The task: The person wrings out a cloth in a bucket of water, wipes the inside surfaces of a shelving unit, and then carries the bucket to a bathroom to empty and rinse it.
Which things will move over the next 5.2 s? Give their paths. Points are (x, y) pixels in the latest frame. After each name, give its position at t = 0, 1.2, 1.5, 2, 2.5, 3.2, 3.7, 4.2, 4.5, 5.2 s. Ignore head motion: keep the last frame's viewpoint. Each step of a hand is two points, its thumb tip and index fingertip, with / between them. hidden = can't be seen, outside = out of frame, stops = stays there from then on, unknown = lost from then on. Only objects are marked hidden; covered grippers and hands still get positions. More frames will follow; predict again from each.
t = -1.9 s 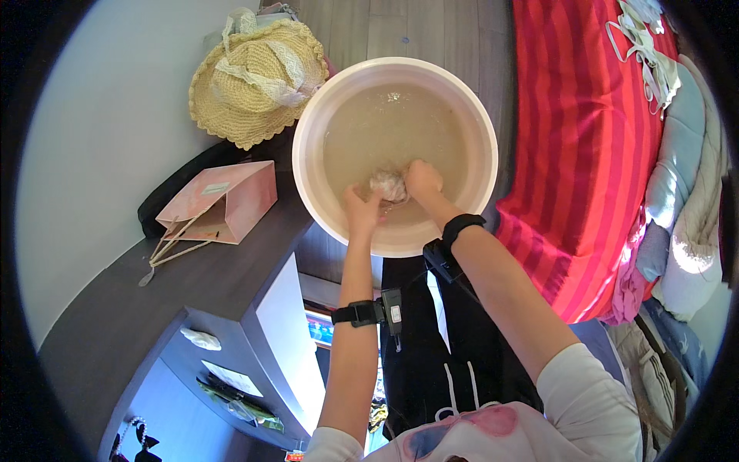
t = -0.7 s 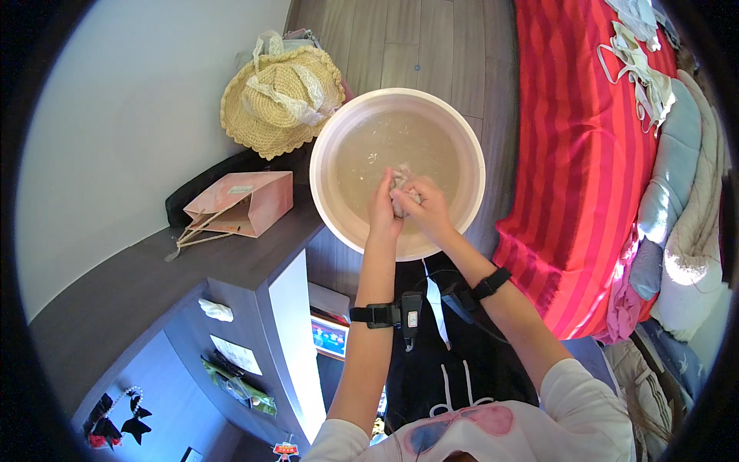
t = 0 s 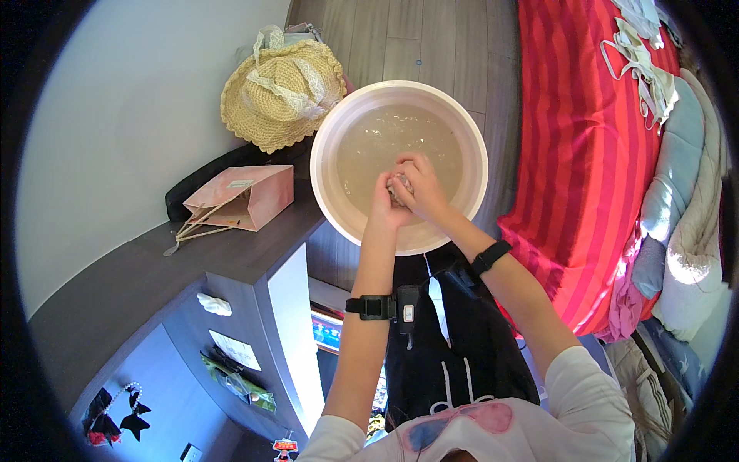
pink striped cleaning cloth: (400, 188) (374, 175) (380, 181) (389, 191) (388, 186) (255, 413) (285, 393) (327, 359) (297, 375) (252, 408)
left hand: (390, 170)/(401, 169) (387, 153)/(390, 162) (357, 152)/(374, 179) (371, 158)/(387, 176) (392, 210)/(356, 184) outside/(244, 443) (259, 446)/(272, 408) (299, 424)/(298, 393) (260, 429)/(250, 413) (225, 449)/(230, 438)
right hand: (398, 181)/(399, 171) (384, 204)/(383, 197) (387, 208)/(390, 209) (395, 216)/(391, 195) (403, 225)/(381, 177) (159, 445)/(197, 440) (294, 430)/(251, 394) (335, 363)/(322, 352) (351, 388)/(340, 377) (235, 437)/(250, 424)

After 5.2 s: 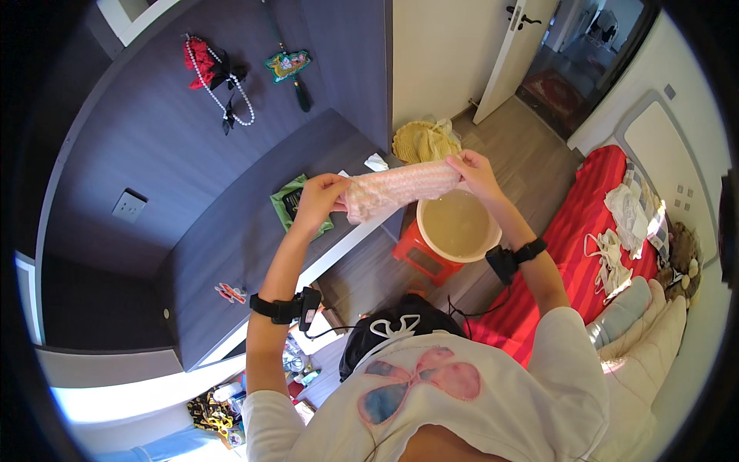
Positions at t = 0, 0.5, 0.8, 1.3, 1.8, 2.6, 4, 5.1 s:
pink striped cleaning cloth: (400, 187) (385, 204) outside outside outside outside outside outside
left hand: (346, 182)/(351, 186) (358, 190)/(370, 180) (114, 79)/(104, 65) (97, 53)/(99, 75) (99, 68)/(95, 95) (94, 80)/(95, 96) (90, 85)/(96, 91) (92, 87)/(96, 93)
right hand: (447, 162)/(451, 167) (387, 180)/(382, 158) outside unknown

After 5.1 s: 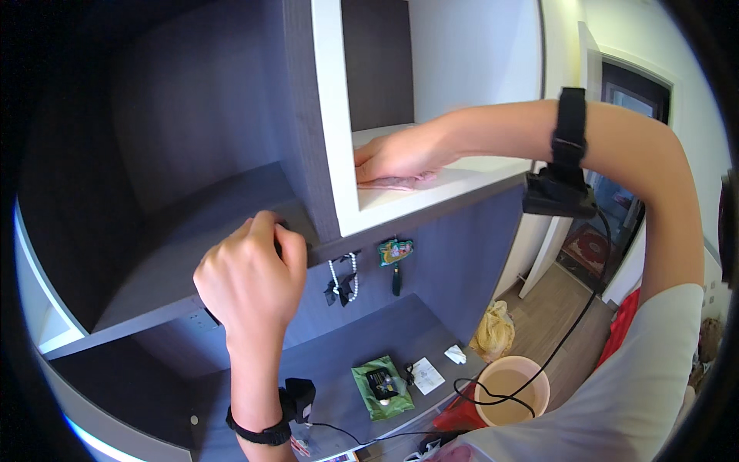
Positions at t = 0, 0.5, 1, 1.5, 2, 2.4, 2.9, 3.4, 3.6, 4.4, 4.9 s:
pink striped cleaning cloth: (395, 179) (491, 166) (495, 28) (497, 94) (470, 106) (436, 10) (439, 49) (476, 73) outside outside outside
left hand: (273, 228)/(272, 236) (267, 228)/(266, 232) (267, 225)/(264, 231) (262, 232)/(260, 233) (262, 233)/(262, 231) (267, 247)/(266, 236) (269, 244)/(267, 235) (270, 241)/(270, 234) (267, 238)/(269, 232) stops
right hand: (350, 180)/(354, 192) (474, 168)/(471, 183) (500, 54)/(489, 41) (488, 118)/(475, 104) (474, 127)/(461, 115) (440, 22)/(428, 8) (429, 72)/(423, 55) (484, 90)/(469, 83) (515, 10)/outside outside outside

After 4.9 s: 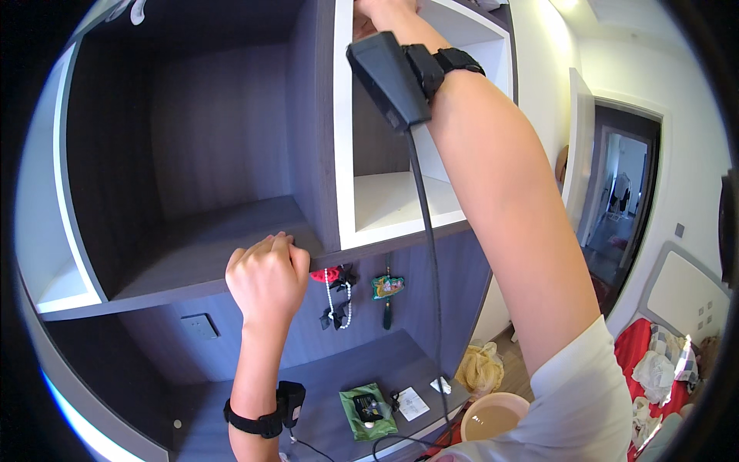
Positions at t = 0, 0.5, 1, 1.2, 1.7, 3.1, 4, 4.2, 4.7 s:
pink striped cleaning cloth: (363, 21) (424, 48) (418, 51) (375, 45) (352, 28) (411, 61) (474, 167) (477, 82) (475, 176)
right hand: (346, 30)/(365, 30) (410, 45)/(407, 42) (399, 49)/(402, 44) (344, 59)/(356, 47) (328, 22)/(341, 15) (431, 41)/(418, 34) (472, 172)/(465, 162) (489, 89)/(479, 75) (481, 188)/(471, 180)

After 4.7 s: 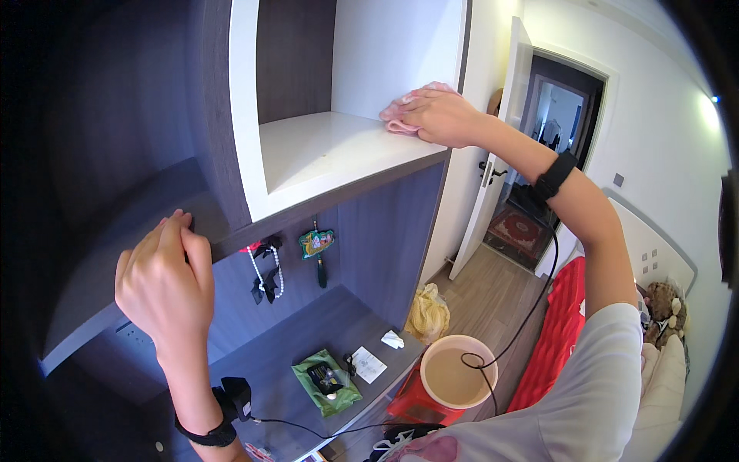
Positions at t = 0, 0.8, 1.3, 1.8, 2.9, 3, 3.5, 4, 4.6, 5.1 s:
pink striped cleaning cloth: (411, 111) (365, 107) (342, 103) (304, 13) (266, 28) (252, 10) (223, 61) outside (252, 18) outside
left hand: (176, 229)/(180, 226) (180, 227)/(182, 227) (180, 239)/(183, 227) (182, 247)/(187, 235) (185, 253)/(186, 237) (184, 255)/(185, 237) (181, 247)/(186, 233) (177, 244)/(181, 233) (176, 227)/(181, 226) (183, 225)/(186, 226)
right hand: (418, 124)/(406, 116) (394, 95)/(383, 97) (336, 85)/(339, 81) (300, 24)/(297, 13) (254, 35)/(250, 32) (242, 19)/(236, 15) (224, 58)/(218, 58) outside (253, 27)/(241, 14) outside

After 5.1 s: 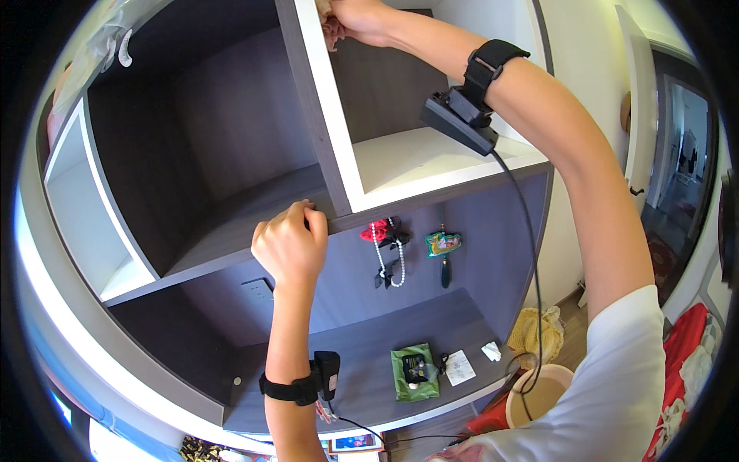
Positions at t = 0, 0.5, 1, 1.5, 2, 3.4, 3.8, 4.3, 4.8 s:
pink striped cleaning cloth: (330, 23) (330, 66) (318, 53) (344, 137) (346, 161) (289, 3) (275, 55) (316, 134) outside
right hand: (322, 15)/outside (321, 52)/(315, 62) (317, 48)/(308, 48) (346, 142)/(332, 140) (350, 165)/(331, 156) outside (287, 44)/(274, 26) (343, 138)/(324, 115) outside

